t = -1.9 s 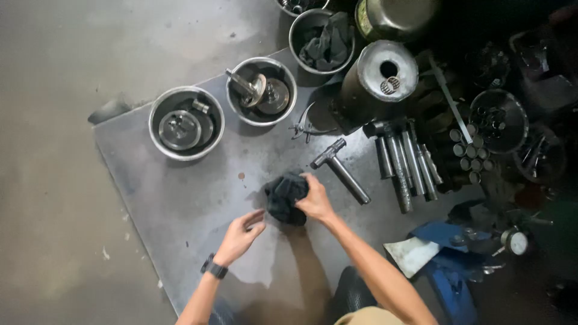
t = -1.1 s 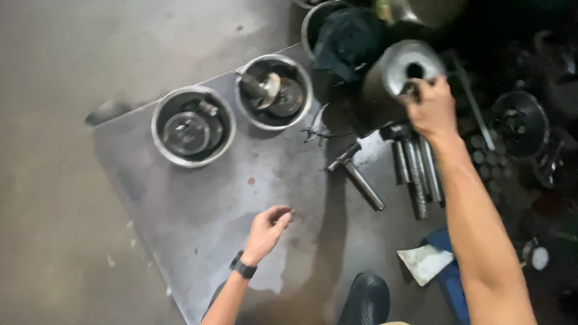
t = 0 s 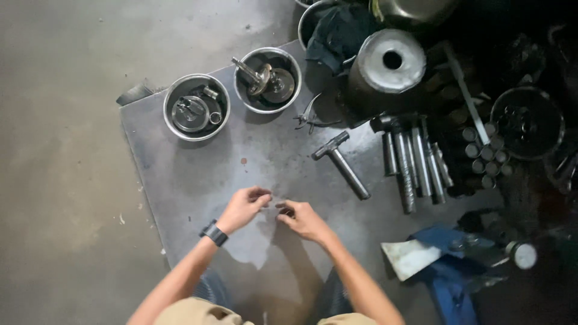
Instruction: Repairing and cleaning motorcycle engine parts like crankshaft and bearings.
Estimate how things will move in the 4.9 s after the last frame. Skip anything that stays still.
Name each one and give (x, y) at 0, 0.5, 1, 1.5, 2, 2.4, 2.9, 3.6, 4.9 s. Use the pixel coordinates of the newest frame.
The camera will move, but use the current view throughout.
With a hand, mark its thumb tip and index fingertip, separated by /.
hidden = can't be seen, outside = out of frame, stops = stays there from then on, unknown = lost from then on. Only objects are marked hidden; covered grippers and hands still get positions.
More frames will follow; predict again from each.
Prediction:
crankshaft half with long shaft: (258, 79) (258, 79) (258, 79) (253, 76) (225, 116) (235, 149) (234, 131) stops
dark crankshaft half: (279, 86) (279, 86) (279, 86) (269, 79) (262, 106) (256, 130) (259, 115) stops
metal pliers: (310, 119) (310, 119) (310, 119) (310, 119) (310, 119) (310, 119) (302, 123) (365, 73) (267, 89)
small needle roller bearing: hidden hidden hidden hidden (265, 107) (265, 107) (265, 107) hidden (255, 81)
left hand: (266, 194)/(269, 192) (288, 200)/(286, 197) (240, 115)/(229, 102) (245, 69)/(244, 70) (223, 107)/(217, 109) (236, 155)/(236, 145) (241, 126)/(240, 117) (267, 97)/(266, 96) (239, 70)/(252, 72)
right hand: (278, 218)/(278, 206) (311, 212)/(308, 210) (303, 137)/(308, 133) (258, 84)/(265, 77) (267, 92)/(272, 90) (263, 135)/(267, 127) (313, 127)/(310, 119) (359, 50)/(341, 64) (263, 90)/(267, 90)

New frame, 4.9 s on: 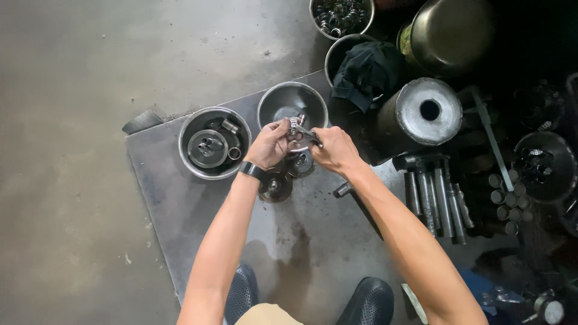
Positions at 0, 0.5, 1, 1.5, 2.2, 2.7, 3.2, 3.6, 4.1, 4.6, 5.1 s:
left hand: (285, 119)/(296, 119) (291, 125)/(297, 124) (291, 125)/(299, 120) (292, 127)/(298, 124) (297, 131)/(300, 129) (293, 129)/(301, 124) stops

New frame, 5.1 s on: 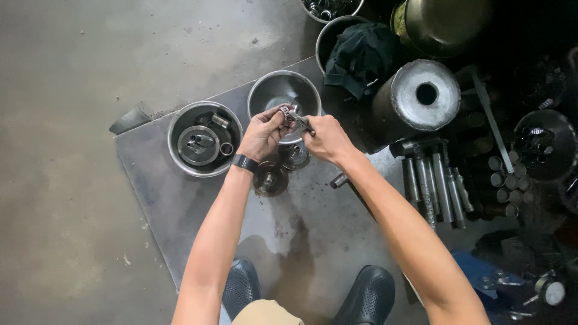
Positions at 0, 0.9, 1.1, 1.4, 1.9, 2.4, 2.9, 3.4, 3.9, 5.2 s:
right hand: (304, 129)/(304, 127) (311, 129)/(312, 127) (308, 131)/(309, 130) (310, 132)/(310, 133) (310, 132)/(311, 131) (313, 133)/(315, 130) (309, 133)/(310, 135) (313, 131)/(318, 128) (307, 132)/(310, 131) (313, 132)/(317, 129)

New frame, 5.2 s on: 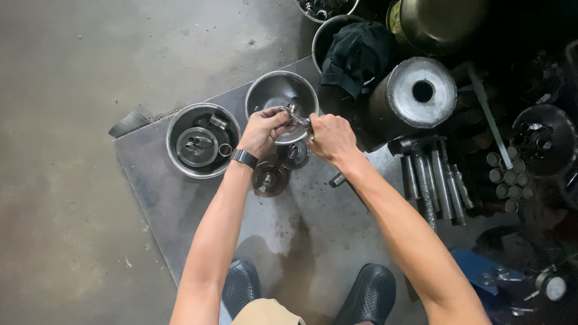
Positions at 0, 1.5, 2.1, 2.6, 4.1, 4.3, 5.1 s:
right hand: (313, 132)/(316, 129) (307, 133)/(309, 133) (309, 133)/(310, 133) (310, 131)/(314, 130) (310, 133)/(312, 133) (309, 135)/(310, 134) (307, 136)/(307, 135)

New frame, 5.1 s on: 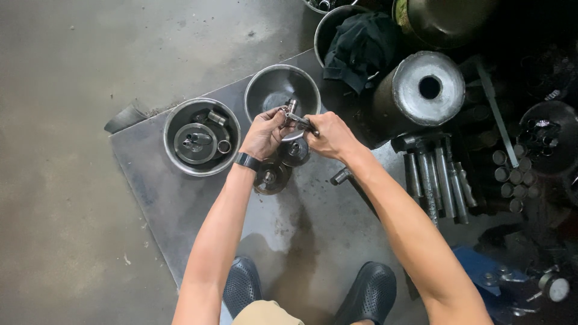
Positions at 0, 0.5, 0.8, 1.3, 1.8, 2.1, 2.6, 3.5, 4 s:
metal pliers: (304, 123) (303, 119) (304, 120) (304, 119) (325, 118) (332, 124) (333, 122) hidden hidden
small needle roller bearing: (284, 113) (285, 110) (287, 111) (286, 112) (274, 110) (281, 111) (293, 115) (402, 90) (498, 77)
left hand: (281, 112)/(288, 110) (283, 110)/(288, 107) (281, 112)/(290, 105) (285, 112)/(289, 107) (276, 117)/(276, 112) (274, 126)/(272, 124) (284, 114)/(291, 112) (389, 102)/(393, 86) (480, 83)/(483, 72)
right hand: (307, 131)/(307, 130) (309, 129)/(311, 126) (308, 129)/(308, 129) (314, 130)/(317, 126) (329, 129)/(335, 127) (336, 134)/(341, 134) (324, 134)/(325, 106) (552, 82)/outside unknown

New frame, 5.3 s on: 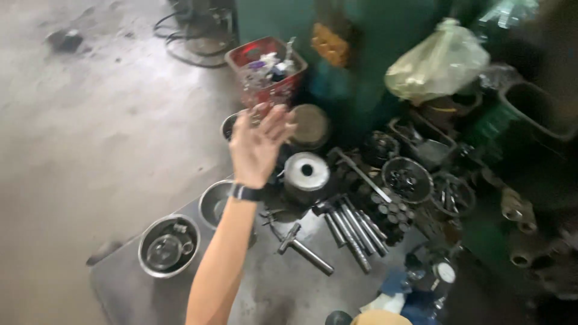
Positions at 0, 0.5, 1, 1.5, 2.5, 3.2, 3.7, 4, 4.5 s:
small needle roller bearing: (256, 117) (280, 111) (278, 115) (277, 119) (327, 162) (330, 167) stops
olive grey rag: hidden (333, 151) (283, 150) (316, 217) (332, 200) (346, 185) (365, 176) (332, 187) (334, 188)
left hand: (249, 113)/(269, 105) (292, 128)/(293, 112) (274, 130)/(282, 124) (299, 150)/(300, 136) (322, 170)/(326, 168) (332, 180)/(331, 163) (321, 172)/(319, 173) (324, 167)/(326, 151) (334, 174)/(330, 164)
right hand: (474, 4)/(516, 6) (378, 134)/(366, 132) (338, 159)/(336, 156) (325, 190)/(322, 181) (344, 173)/(334, 169) (356, 170)/(343, 163) (405, 157)/(374, 158) (345, 167)/(340, 164) (348, 171)/(339, 166)

